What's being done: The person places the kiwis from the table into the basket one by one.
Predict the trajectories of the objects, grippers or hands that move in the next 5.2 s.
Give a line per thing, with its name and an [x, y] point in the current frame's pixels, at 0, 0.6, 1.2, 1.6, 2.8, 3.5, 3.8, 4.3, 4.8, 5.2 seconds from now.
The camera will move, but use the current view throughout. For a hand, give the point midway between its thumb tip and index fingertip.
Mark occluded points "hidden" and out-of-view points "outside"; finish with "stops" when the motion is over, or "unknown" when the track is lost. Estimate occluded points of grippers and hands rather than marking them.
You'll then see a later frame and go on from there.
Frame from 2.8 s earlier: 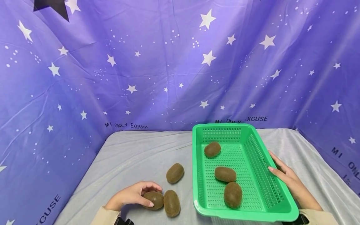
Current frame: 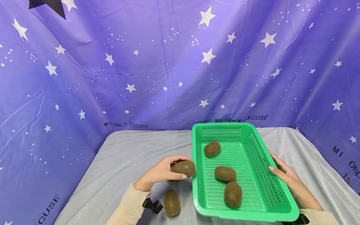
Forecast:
brown kiwi: [183, 169] [199, 170] [206, 172] [215, 196] stops
brown kiwi: [172, 203] [172, 203] [172, 203] [172, 203] [172, 203] [172, 203] [171, 204] [170, 206] [169, 207] [172, 196]
left hand: [191, 170] [206, 172] [214, 173] [212, 173] [184, 189] [179, 199] [178, 202] [178, 207] [175, 210] [178, 199]

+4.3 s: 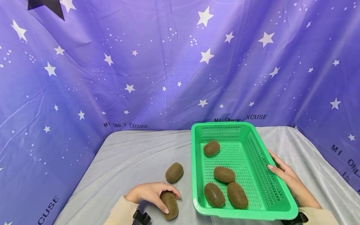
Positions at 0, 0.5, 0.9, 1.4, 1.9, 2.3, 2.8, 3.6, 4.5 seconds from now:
brown kiwi: [169, 206] [168, 206] [171, 195] [177, 177] [189, 167] [197, 166] [214, 159] stops
left hand: [177, 207] [175, 210] [177, 198] [184, 177] [197, 169] [204, 168] [205, 168] [187, 166] [179, 167]

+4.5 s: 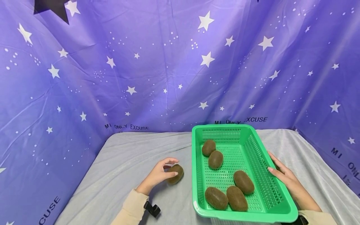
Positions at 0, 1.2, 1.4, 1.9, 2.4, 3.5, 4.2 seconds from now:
brown kiwi: [175, 174] [175, 173] [175, 172] [177, 166] [183, 160] [203, 164] [226, 179]
left hand: [180, 169] [180, 174] [180, 173] [183, 166] [188, 159] [205, 159] [195, 159]

